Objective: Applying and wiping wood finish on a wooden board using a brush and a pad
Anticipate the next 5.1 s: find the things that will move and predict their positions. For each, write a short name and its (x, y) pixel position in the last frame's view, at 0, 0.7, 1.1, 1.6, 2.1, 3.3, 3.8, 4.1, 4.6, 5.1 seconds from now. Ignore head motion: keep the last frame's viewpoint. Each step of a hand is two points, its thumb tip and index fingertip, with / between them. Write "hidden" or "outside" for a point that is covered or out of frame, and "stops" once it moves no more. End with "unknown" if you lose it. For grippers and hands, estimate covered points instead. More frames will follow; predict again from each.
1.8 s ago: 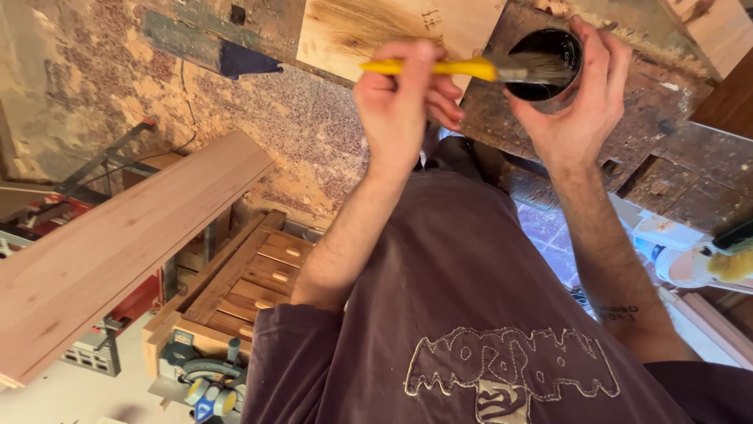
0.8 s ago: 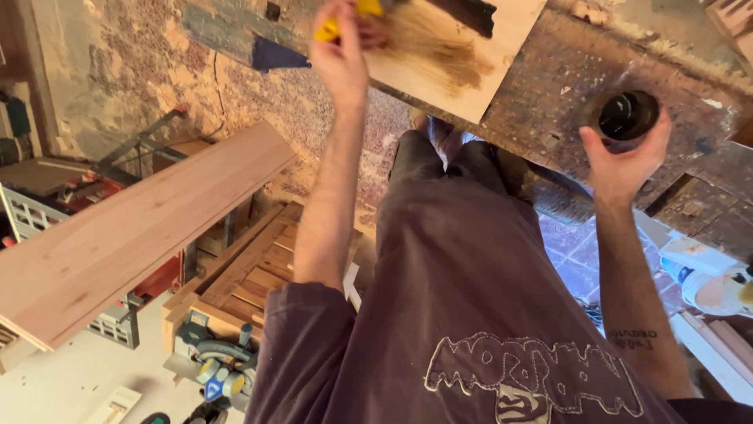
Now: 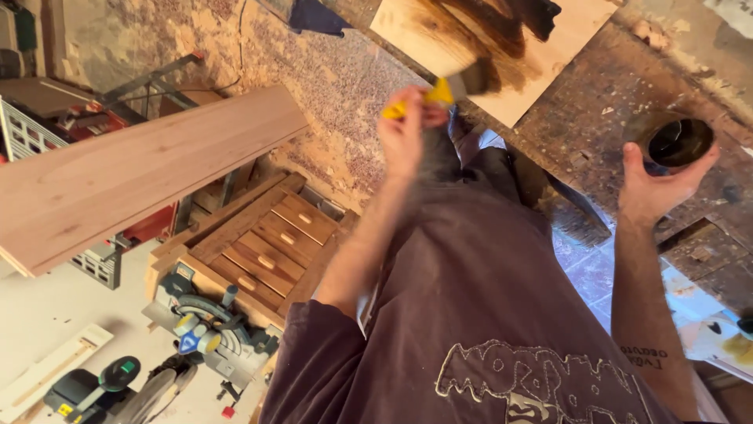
yellow-handled paintbrush: (440, 92) (369, 71) (403, 16) outside outside (315, 15) (317, 44) (323, 60) (459, 144) (438, 121)
left hand: (413, 95)/(427, 91) (347, 76)/(366, 79) (385, 11)/(397, 8) outside outside (296, 13)/(306, 7) (303, 46)/(312, 38) (317, 72)/(317, 67) (461, 152)/(454, 155) (442, 134)/(438, 136)
right hand: (633, 139)/(710, 133) (607, 170)/(646, 169) (560, 153)/(563, 150) (522, 113)/(527, 112) (516, 106)/(521, 109) (514, 113)/(522, 114) (516, 118)/(522, 118) (516, 121)/(522, 124) (542, 138)/(537, 133) (552, 143)/(546, 138)

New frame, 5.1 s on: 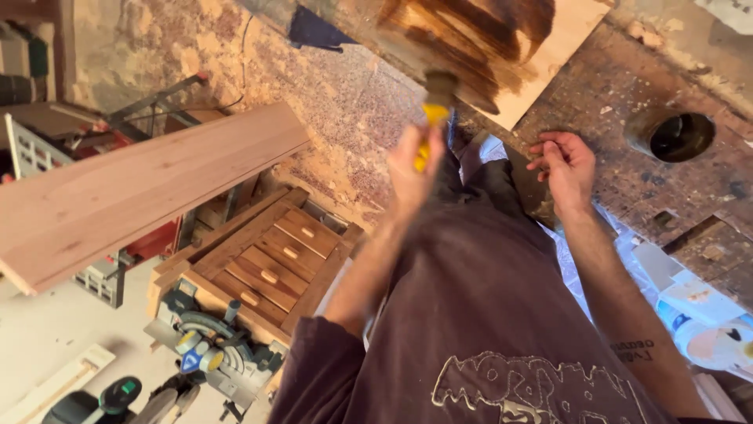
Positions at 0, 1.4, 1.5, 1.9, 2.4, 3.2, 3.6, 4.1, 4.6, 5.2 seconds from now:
yellow-handled paintbrush: (434, 118) outside outside outside outside (582, 21) (585, 30) (596, 34) (616, 21) (606, 41)
left hand: (438, 131)/(435, 134) outside outside outside outside (583, 7)/(581, 18) (586, 25)/(585, 32) (617, 24)/(609, 33) (647, 13)/(637, 18) (633, 41)/(618, 48)
right hand: (549, 139)/(543, 135) (549, 135)/(550, 132) (551, 130)/(552, 128) (540, 120)/(543, 113) (536, 116)/(541, 108) (534, 129)/(539, 120) (534, 135)/(537, 126) (532, 139)/(535, 133) stops

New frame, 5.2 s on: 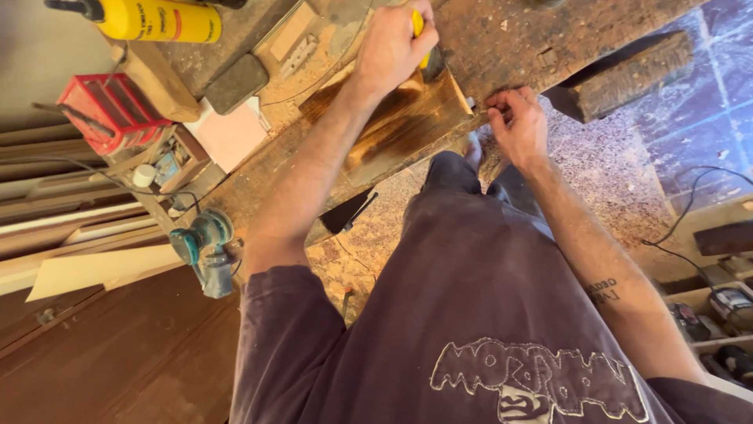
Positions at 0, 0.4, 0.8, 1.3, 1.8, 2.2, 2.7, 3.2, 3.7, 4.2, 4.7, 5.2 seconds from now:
yellow-handled paintbrush: (424, 49) (419, 38) (426, 59) (424, 50) (412, 111) (424, 129) (409, 160) (363, 205) (314, 224) (331, 203) (333, 193) (401, 133)
left hand: (433, 29)/(434, 40) (420, 21)/(426, 32) (426, 42)/(431, 52) (429, 35)/(433, 47) (401, 101)/(409, 104) (409, 120)/(418, 122) (392, 163)/(400, 159) (358, 212)/(359, 209) (320, 230)/(320, 227) (337, 210)/(337, 204) (339, 202)/(341, 194) (389, 145)/(387, 139)
right hand: (494, 112)/(489, 107) (494, 112)/(491, 108) (493, 113)/(489, 107) (494, 114)/(490, 108) (492, 116)/(488, 108) (494, 117)/(488, 110) (498, 118)/(489, 112) (485, 124)/(478, 120) (486, 119)/(482, 116) (492, 113)/(487, 114) (496, 100)/(490, 103) (494, 98)/(489, 102)

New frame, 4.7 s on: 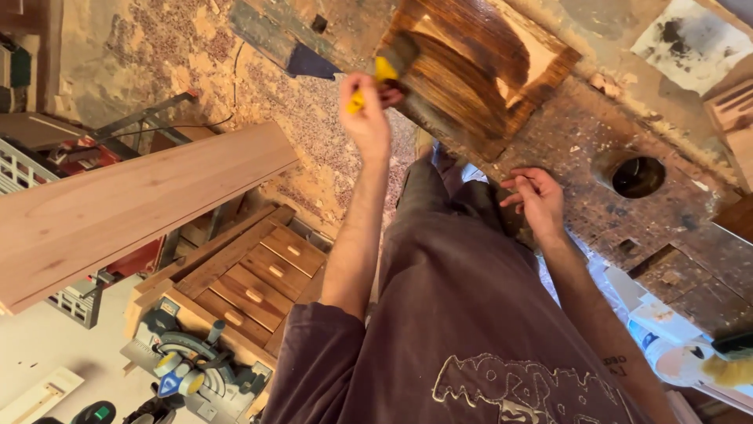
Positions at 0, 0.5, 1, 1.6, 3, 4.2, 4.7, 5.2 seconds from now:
yellow-handled paintbrush: (384, 73) (477, 121) (476, 96) (426, 10) (390, 58) (384, 132) (422, 150) (640, 168)
left hand: (377, 86)/(386, 84) (464, 114)/(470, 110) (458, 89)/(462, 87) (415, 16)/(421, 12) (381, 66)/(388, 63) (367, 147)/(371, 146) (411, 156)/(415, 156) (648, 163)/(645, 158)
right hand: (519, 177)/(513, 172) (521, 175)/(514, 172) (525, 174)/(519, 175) (527, 176)/(520, 172) (522, 178)/(515, 177) (518, 181)/(512, 178) (528, 182)/(522, 179) (606, 189)/(669, 192)

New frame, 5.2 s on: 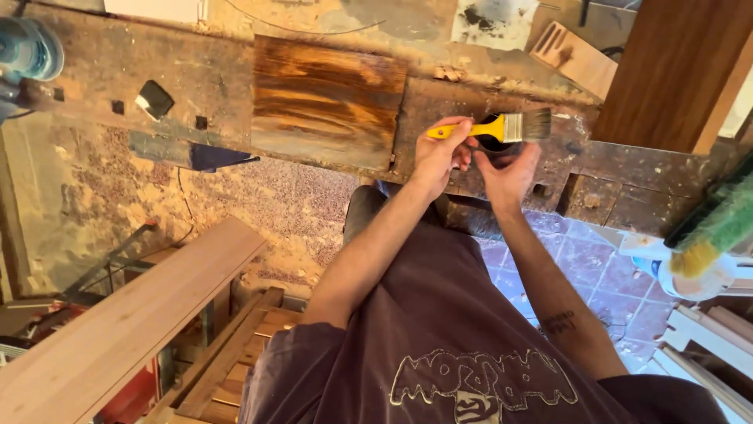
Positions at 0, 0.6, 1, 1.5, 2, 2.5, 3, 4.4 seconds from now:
yellow-handled paintbrush: (489, 128) (505, 135) stops
jar of dark wood finish: (497, 137) (505, 150) (505, 142) stops
small dark sponge pad: (154, 100) (154, 100) (154, 100) (153, 103) (239, 137) (355, 169) (354, 149) hidden
left hand: (468, 125)/(469, 121) (303, 141)/(304, 137) (129, 106)/(112, 107) (144, 109)/(128, 100) (240, 154)/(229, 136) (353, 187)/(358, 173) (348, 171)/(354, 156) (322, 138)/(318, 118)
right hand: (481, 156)/(527, 137) (481, 149)/(523, 134) (460, 184)/(485, 182) (394, 170)/(403, 161) (377, 157)/(375, 155) (388, 162)/(379, 156) (386, 165)/(380, 156) (373, 178)/(385, 158)

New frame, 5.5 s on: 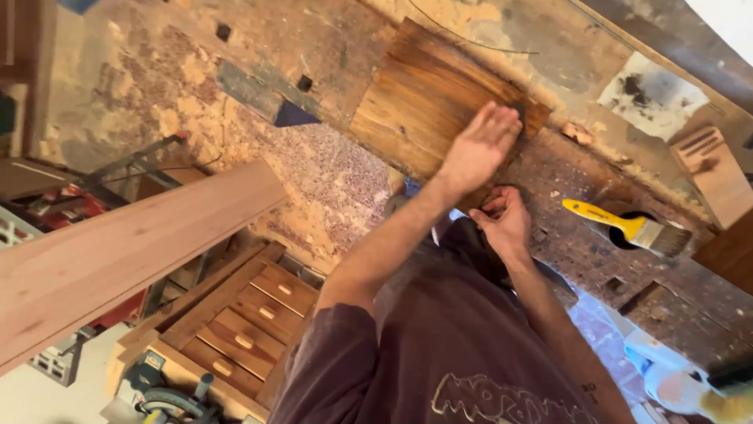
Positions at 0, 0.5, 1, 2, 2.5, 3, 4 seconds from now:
small dark sponge pad: (513, 121) (524, 115) (535, 108) hidden hidden hidden hidden
left hand: (485, 141)/(504, 116) (440, 92)/(459, 61) (530, 133)/(544, 118) (421, 191)/(426, 171) (441, 207)/(447, 194) (410, 158)/(413, 138) (452, 141)/(456, 121)

